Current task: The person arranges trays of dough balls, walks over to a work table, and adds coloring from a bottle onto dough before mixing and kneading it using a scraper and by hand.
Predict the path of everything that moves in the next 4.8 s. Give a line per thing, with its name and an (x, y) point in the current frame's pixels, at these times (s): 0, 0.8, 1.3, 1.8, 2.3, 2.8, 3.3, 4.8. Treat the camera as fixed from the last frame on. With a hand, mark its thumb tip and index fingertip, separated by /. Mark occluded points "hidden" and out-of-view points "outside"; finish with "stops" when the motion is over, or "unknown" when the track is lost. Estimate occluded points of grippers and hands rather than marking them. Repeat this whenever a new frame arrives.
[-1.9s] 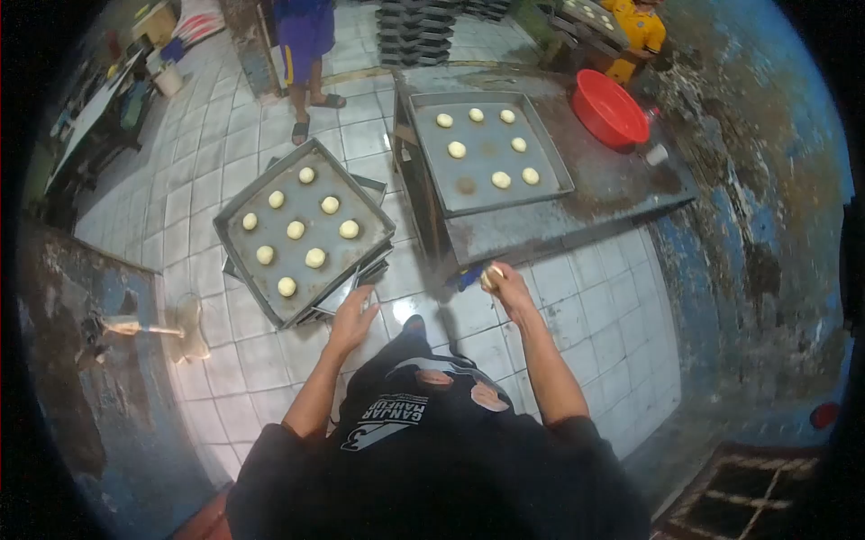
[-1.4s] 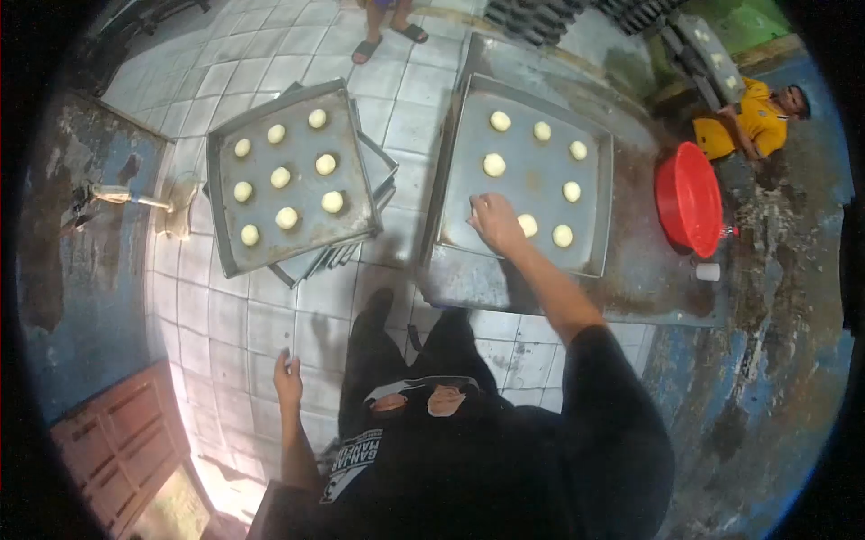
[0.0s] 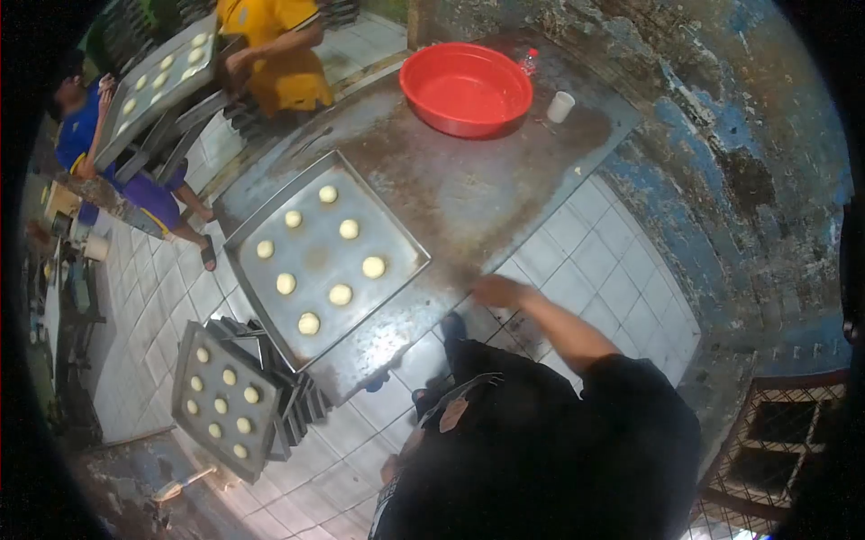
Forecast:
pale dough ball: (308, 323) (308, 323) (308, 323) (308, 323) (308, 323) (308, 323) (308, 323) (209, 441)
metal baking tray of dough balls: (322, 259) (322, 259) (322, 259) (322, 259) (322, 259) (322, 259) (323, 267) (217, 395)
red plastic basin: (466, 89) (467, 87) (461, 104) (455, 102) (456, 92) stops
left hand: (407, 458)/(396, 454) (466, 109)/(446, 126) (462, 115)/(436, 117) (466, 124)/(447, 124) (462, 118)/(445, 121) (469, 238)/(454, 230) (422, 347)/(408, 338) (241, 460)/(227, 455)
right hand: (473, 301)/(468, 294) (497, 117)/(492, 106) (423, 89)/(416, 87) (492, 123)/(489, 128) (469, 126)/(470, 128) (380, 163)/(374, 159) (357, 234)/(347, 222) (254, 438)/(252, 397)

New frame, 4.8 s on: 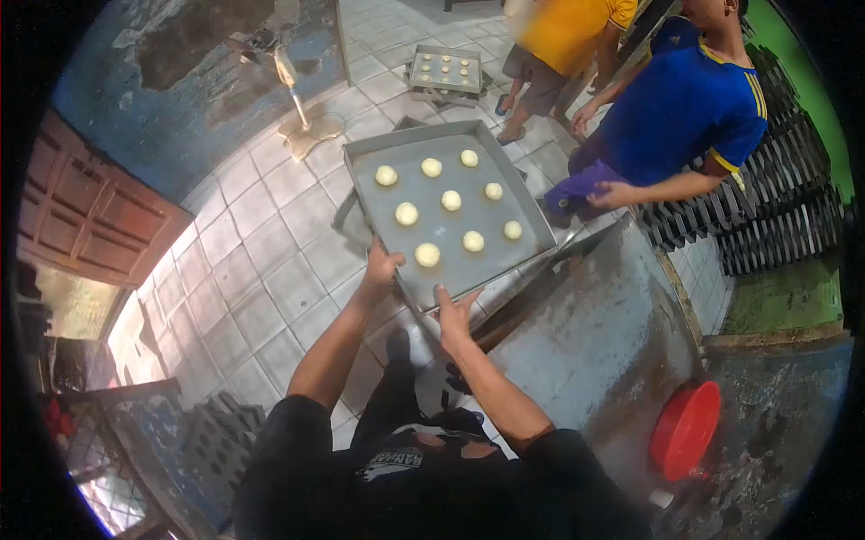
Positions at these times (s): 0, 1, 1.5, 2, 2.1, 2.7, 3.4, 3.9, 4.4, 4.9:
pale dough ball: (387, 175) (398, 154) (398, 154) (398, 154) (398, 154) hidden hidden hidden hidden hidden
left hand: (402, 259)/(398, 229) (278, 434)/(282, 438) (207, 349)/(213, 345) (201, 257)/(206, 256) (199, 232)/(204, 233) (241, 61)/(250, 58) outside outside outside outside
right hand: (438, 289)/(480, 286) (399, 400)/(397, 398) (318, 331)/(325, 328) (263, 232)/(272, 228) (258, 208)/(265, 206) (302, 132)/(315, 132) (382, 78)/(390, 84) (381, 11)/(386, 15) (414, 12)/(419, 17) outside

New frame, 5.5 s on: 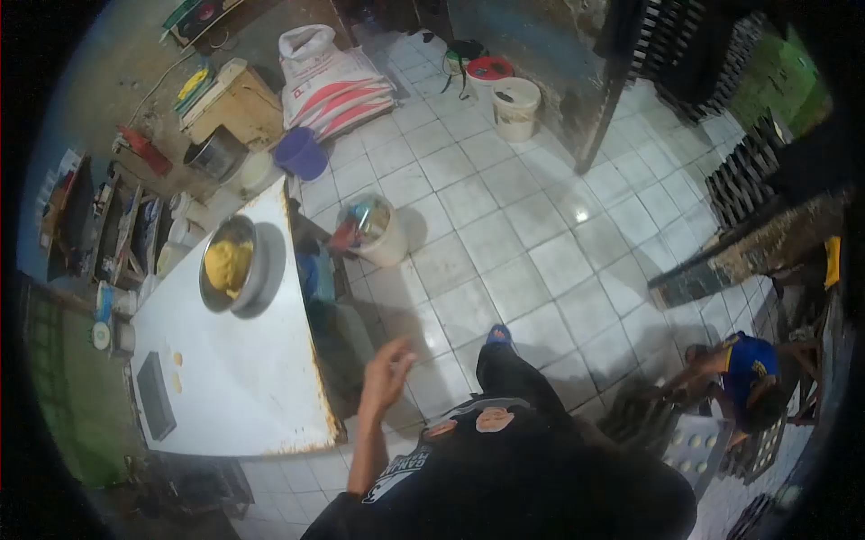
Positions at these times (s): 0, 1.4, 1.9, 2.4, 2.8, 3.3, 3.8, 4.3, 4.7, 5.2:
small dark yellow dough lump: (177, 383) (177, 383) (177, 383) (177, 383) (177, 383) (177, 383) (171, 320) (188, 303) stops
left hand: (407, 357)/(403, 339) (292, 87)/(288, 95) (229, 142)/(226, 151) (194, 239)/(192, 253) (187, 277)/(187, 289) (169, 342)/(174, 356) (166, 320)/(170, 324) (133, 293)/(133, 300) (116, 278)/(113, 284) (119, 236)/(114, 243)
right hand: (569, 407)/(562, 403) (383, 75)/(382, 78) (286, 127)/(287, 129) (198, 200)/(199, 204) (155, 294)/(154, 302) (160, 319)/(157, 329) (149, 289)/(147, 298) (134, 258)/(133, 263) (111, 219)/(112, 221) (104, 196)/(104, 196)

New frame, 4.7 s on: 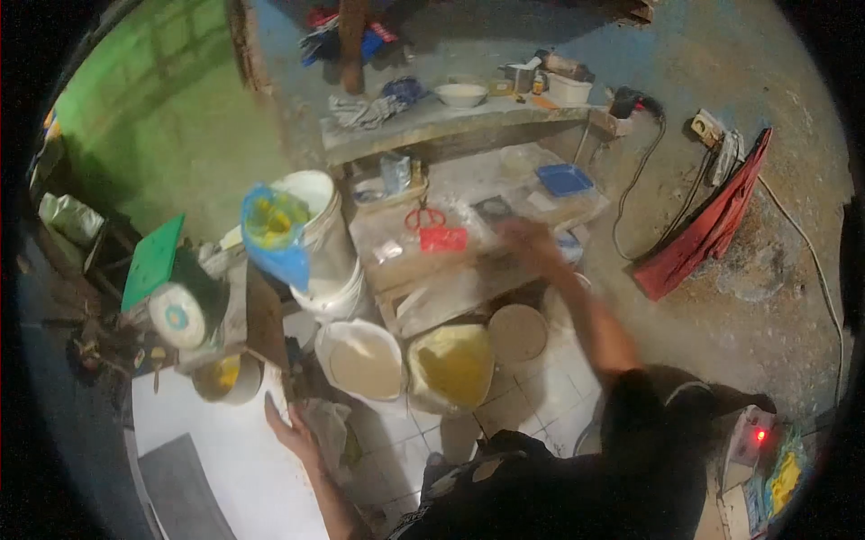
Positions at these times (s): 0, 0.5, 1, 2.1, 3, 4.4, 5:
small food coloring bottle: (538, 84) (538, 84) (537, 85) (495, 301) outside outside outside
small white bottle cap: hidden (547, 69) hidden (505, 293) hidden hidden hidden
left hand: (288, 406)/(267, 395) (455, 266)/(425, 245) (462, 222)/(430, 214) (515, 309)/(482, 300) outside outside outside
right hand: (503, 235)/(499, 232) (561, 94)/(559, 95) (535, 82)/(542, 78) (500, 308)/(484, 285) outside outside outside

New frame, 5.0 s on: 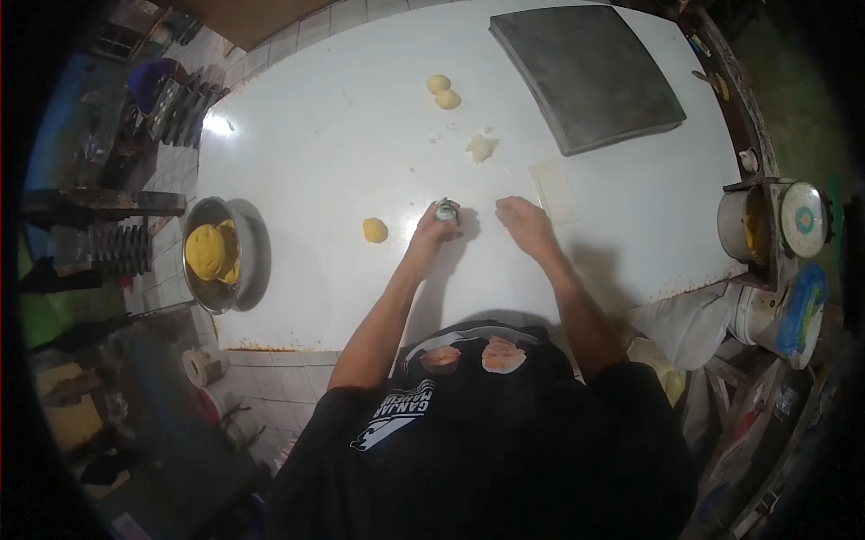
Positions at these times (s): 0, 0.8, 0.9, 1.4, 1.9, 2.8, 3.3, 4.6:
small food coloring bottle: (445, 212) (458, 147) (459, 142) (467, 138) stops
left hand: (455, 223)/(455, 211) (466, 159)/(461, 139) (468, 154)/(465, 134) stops

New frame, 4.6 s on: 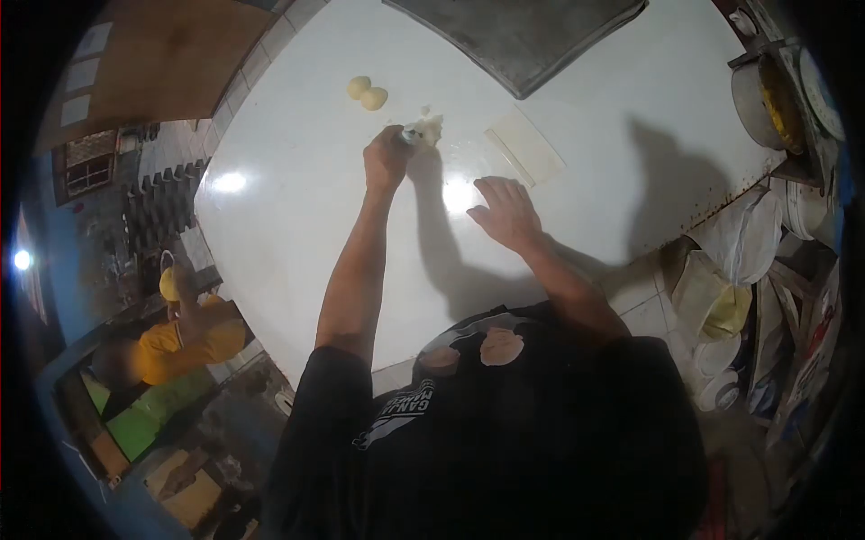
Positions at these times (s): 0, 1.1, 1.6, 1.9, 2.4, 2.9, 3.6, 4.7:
small food coloring bottle: (407, 136) (378, 187) (408, 238) (420, 246) (426, 249) (418, 258) (440, 265) (816, 344)
small white bottle cap: hidden hidden hidden hidden (424, 247) (415, 254) (432, 263) (821, 344)
translucent plastic dough scraper: (524, 146) (524, 146) (518, 146) (517, 174) (525, 187) (525, 187) (525, 187) hidden
left hand: (410, 146)/(402, 129) (389, 189)/(375, 176) (419, 245)/(404, 228) (429, 254)/(411, 237) (430, 261)/(414, 242) (423, 272)/(406, 253) (443, 307)/(411, 285) (807, 354)/(820, 338)
right hand: (474, 211)/(479, 181) (502, 181)/(499, 160) (513, 189)/(511, 172) (485, 220)/(485, 205) (412, 257)/(424, 226) (413, 268)/(426, 239) (589, 320)/(593, 308) (670, 392)/(672, 389)

